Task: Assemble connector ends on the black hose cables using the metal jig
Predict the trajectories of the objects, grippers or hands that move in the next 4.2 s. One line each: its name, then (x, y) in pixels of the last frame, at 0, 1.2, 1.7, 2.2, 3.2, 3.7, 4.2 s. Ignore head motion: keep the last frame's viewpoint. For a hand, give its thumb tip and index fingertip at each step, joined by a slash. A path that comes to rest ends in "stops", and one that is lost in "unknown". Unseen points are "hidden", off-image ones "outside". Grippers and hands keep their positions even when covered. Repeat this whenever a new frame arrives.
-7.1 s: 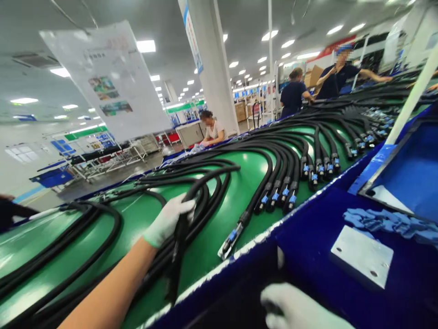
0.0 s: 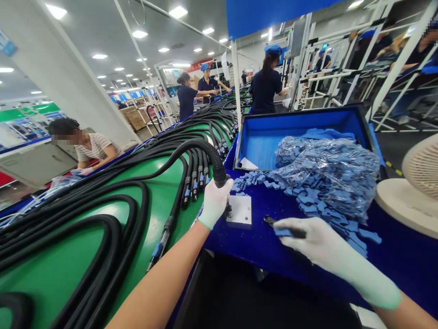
black corrugated hose with connector: (145, 194) (145, 194) (144, 209) (110, 226) (128, 207) (125, 205) (145, 199)
yellow and black cutting pliers: (272, 222) hidden hidden hidden hidden hidden (249, 235)
small blue plastic clip: (283, 232) (159, 247) (142, 293) stops
right hand: (283, 239)/(276, 227) (233, 211)/(234, 211) (197, 323)/(196, 322) outside unknown

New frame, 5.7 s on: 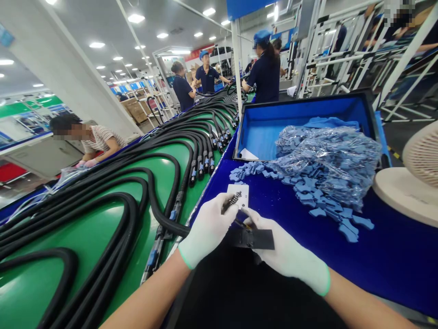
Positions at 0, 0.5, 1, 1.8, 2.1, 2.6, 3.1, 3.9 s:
black corrugated hose with connector: (151, 181) (155, 181) (158, 181) (166, 186) (177, 200) (163, 157) (169, 162) (167, 161)
yellow and black cutting pliers: (242, 224) (247, 229) (299, 219) stops
small blue plastic clip: hidden hidden hidden hidden hidden (349, 225) (284, 206) (230, 188)
left hand: (237, 206)/(238, 199) (234, 203)/(234, 193) (242, 225)/(248, 212) (254, 236)/(249, 222) (229, 213)/(231, 210) (229, 168)/(225, 165) (234, 170)/(230, 167) (232, 173)/(231, 167)
right hand: (255, 242)/(247, 233) (261, 238)/(251, 237) (260, 235)/(254, 213) (261, 236)/(261, 211) (263, 273)/(260, 245) (347, 229)/(360, 236) (285, 210)/(278, 201) (229, 197)/(241, 196)

